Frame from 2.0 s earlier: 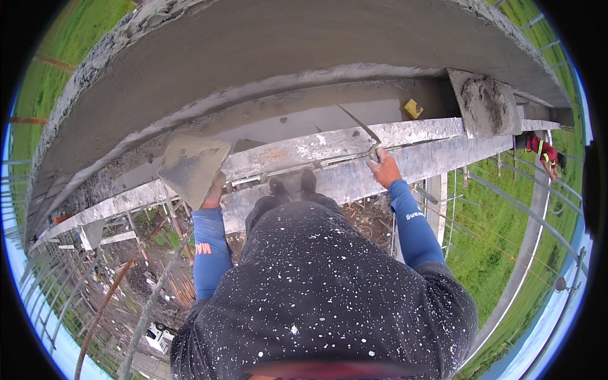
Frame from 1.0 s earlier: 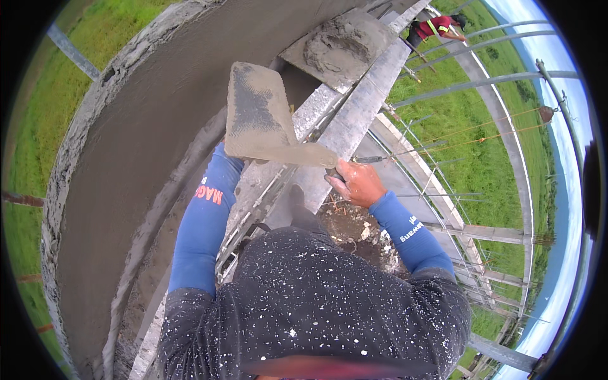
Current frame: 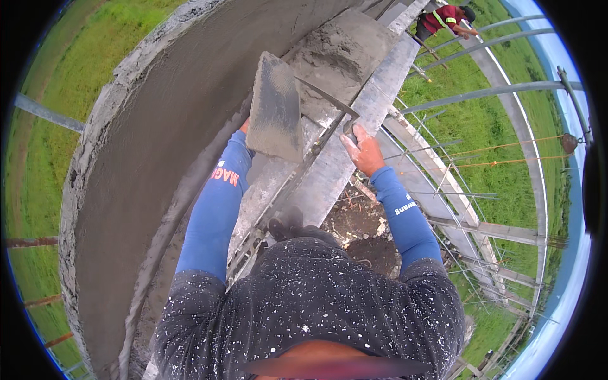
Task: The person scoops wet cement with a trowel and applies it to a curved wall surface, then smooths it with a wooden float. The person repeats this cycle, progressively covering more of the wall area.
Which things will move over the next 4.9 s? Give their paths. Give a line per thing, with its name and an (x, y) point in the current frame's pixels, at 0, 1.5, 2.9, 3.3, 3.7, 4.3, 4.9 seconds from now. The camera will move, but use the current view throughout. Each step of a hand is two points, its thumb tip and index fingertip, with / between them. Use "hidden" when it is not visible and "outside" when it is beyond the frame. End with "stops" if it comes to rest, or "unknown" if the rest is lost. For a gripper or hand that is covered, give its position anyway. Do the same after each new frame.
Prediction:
pointed steel trowel with black and orange handle: (334, 103) (352, 79) (332, 76) (345, 101) stops
rectangular float with wooden handle: (276, 108) (297, 81) (290, 86) (317, 94) (309, 99) stops
left hand: (279, 117)/(284, 117) (289, 76)/(286, 60) (286, 86)/(292, 85) (307, 97)/(297, 84) (236, 214)/(228, 211) (345, 257)/(348, 257) (266, 284)/(258, 286)
right hand: (342, 136)/(349, 128) (363, 108)/(365, 105) (332, 95)/(335, 100) (352, 95)/(355, 95) (263, 151)/(257, 141) (247, 179)/(240, 168) (259, 158)/(266, 151)

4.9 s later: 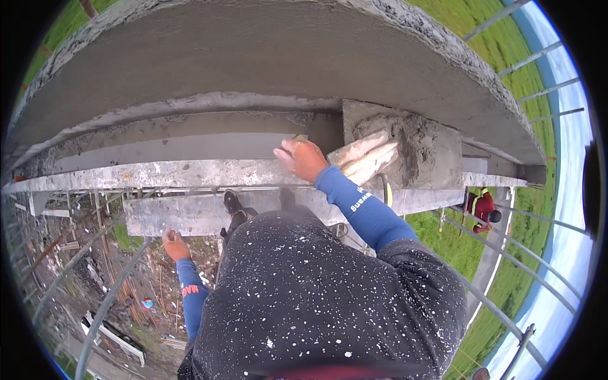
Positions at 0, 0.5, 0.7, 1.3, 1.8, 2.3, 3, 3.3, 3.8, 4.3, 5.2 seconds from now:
pointed steel trowel with black and orange handle: (386, 186) (380, 182) (379, 180) (400, 154) (400, 162) (373, 171) (382, 152) (284, 129) (163, 149) (170, 107) (144, 136)
rectangular float with wooden handle: (364, 158) (372, 160) (371, 161) (277, 144) (226, 138) (198, 152) (140, 174) (175, 150) (172, 133) (118, 208) (98, 295)
left hand: (180, 230)/(173, 225) (347, 169)/(356, 153) (353, 168)/(359, 149) (255, 154)/(258, 133) (204, 156)/(204, 131) (179, 174)/(173, 150) (148, 169)/(156, 160) (172, 143)/(185, 137) (176, 130)/(189, 117) (110, 221)/(114, 198) (97, 304)/(94, 291)
right hand: (284, 152)/(294, 153) (379, 185)/(378, 193) (379, 185)/(379, 193) (397, 173)/(398, 170) (393, 181)/(393, 180) (367, 184)/(366, 185) (374, 173)/(375, 174) (297, 159)/(301, 165) (200, 164)/(207, 151) (202, 132)/(208, 127) (169, 142)/(176, 137)

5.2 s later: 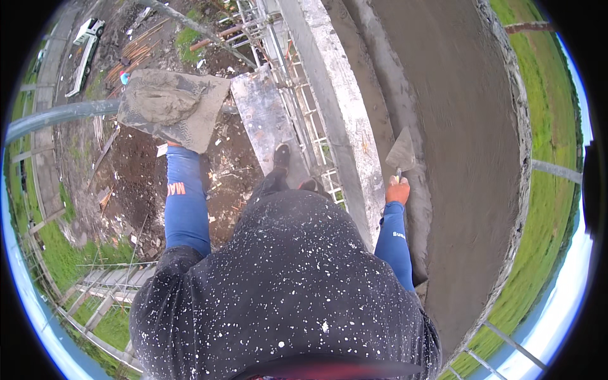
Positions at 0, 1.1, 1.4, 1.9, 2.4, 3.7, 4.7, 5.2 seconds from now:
pointed steel trowel with black and orange handle: (402, 158) (376, 127) (369, 119) stops
rectangular float with wooden handle: (174, 107) (200, 64) (245, 16) outside (346, 4) hidden (362, 13) outside
left hand: (155, 107)/(170, 89) (185, 56)/(200, 51) (234, 8)/(248, 9) outside (345, 1)/(351, 4) unknown
right hand: (392, 177)/(396, 182) (349, 48)/(353, 55) (323, 22)/(329, 32) (320, 24)/(327, 33) (315, 26)/(325, 33) (319, 21)/(325, 31) (313, 33)/(324, 34) (317, 20)/(324, 31)

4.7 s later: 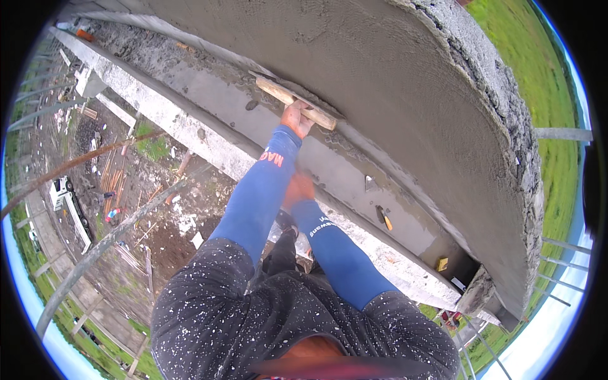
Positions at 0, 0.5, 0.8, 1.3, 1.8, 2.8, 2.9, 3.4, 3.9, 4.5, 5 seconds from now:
rectangular float with wooden handle: (296, 100) (283, 37) outside outside outside (273, 64) (274, 73) outside (379, 40) (402, 95) (389, 52)
left hand: (303, 100)/(306, 95) (290, 45)/(291, 41) outside outside outside (265, 58)/(271, 61) (266, 64)/(273, 64) outside (377, 17)/(383, 25) (423, 115)/(400, 100) (374, 86)/(350, 64)
right hand: (276, 184)/(283, 168) (268, 172)/(281, 167) (268, 171)/(281, 168) (269, 169)/(282, 165) (272, 172)/(286, 167) (275, 175)/(289, 171) (275, 174)/(288, 169) (271, 171)/(285, 168) (286, 187)/(296, 171) (306, 200)/(315, 189) (305, 197)/(319, 189)

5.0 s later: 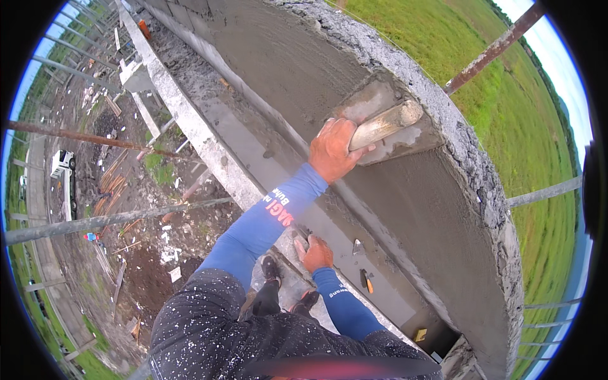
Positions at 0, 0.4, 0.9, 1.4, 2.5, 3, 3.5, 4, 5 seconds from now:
pointed steel trowel with black and orange handle: (362, 263) (362, 263) (362, 263) (362, 263) (359, 260) (359, 255) (359, 243) (325, 224) (319, 225)
rectangular float with wooden handle: (385, 122) (241, 34) (227, 23) (339, 91) (266, 271) (259, 275) (249, 239) (220, 90) (250, 68)
left hand: (370, 147)/(354, 128) (250, 38)/(236, 35) (230, 32)/(224, 26) (333, 117)/(324, 94) (263, 277)/(271, 263) (256, 281)/(264, 268) (249, 244)/(254, 229) (217, 88)/(214, 77) (251, 77)/(246, 69)
right hand: (298, 242)/(311, 239) (298, 247)/(311, 243) (297, 247)/(310, 242) (294, 241)/(306, 235) (361, 278)/(366, 274) (356, 277)/(358, 276) (364, 264)/(370, 257) (330, 245)/(336, 250) (325, 251)/(333, 256)

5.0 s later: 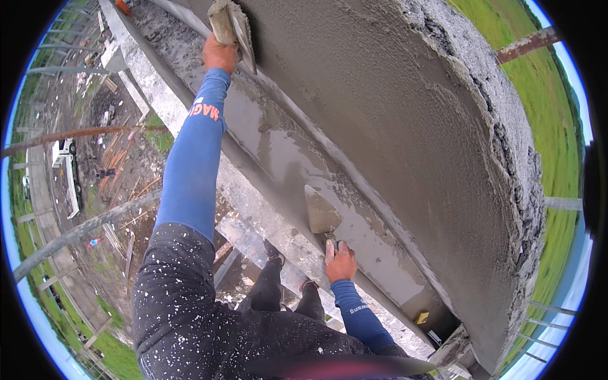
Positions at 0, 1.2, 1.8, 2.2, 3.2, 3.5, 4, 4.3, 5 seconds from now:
pointed steel trowel with black and orange handle: (323, 218) (386, 221) (353, 248) (345, 219) (342, 256) (310, 207) (278, 99) (281, 65) (311, 48)
rectangular float with wooden handle: (233, 30) (279, 211) (301, 222) (289, 203) (268, 205) (286, 222) (210, 280) (202, 298) (203, 290)
left hand: (235, 41)/(229, 31) (267, 211)/(284, 199) (297, 228)/(313, 221) (284, 199)/(302, 189) (263, 203)/(284, 191) (266, 214)/(285, 204) (207, 277)/(216, 267) (197, 292)/(204, 283) (199, 284)/(207, 275)
right hand: (329, 243)/(338, 247) (375, 262)/(377, 259) (372, 280)/(385, 274) (357, 282)/(370, 284) (358, 292)/(366, 277) (332, 241)/(332, 220) (287, 134)/(295, 123) (274, 102)/(284, 95) (303, 91)/(304, 90)

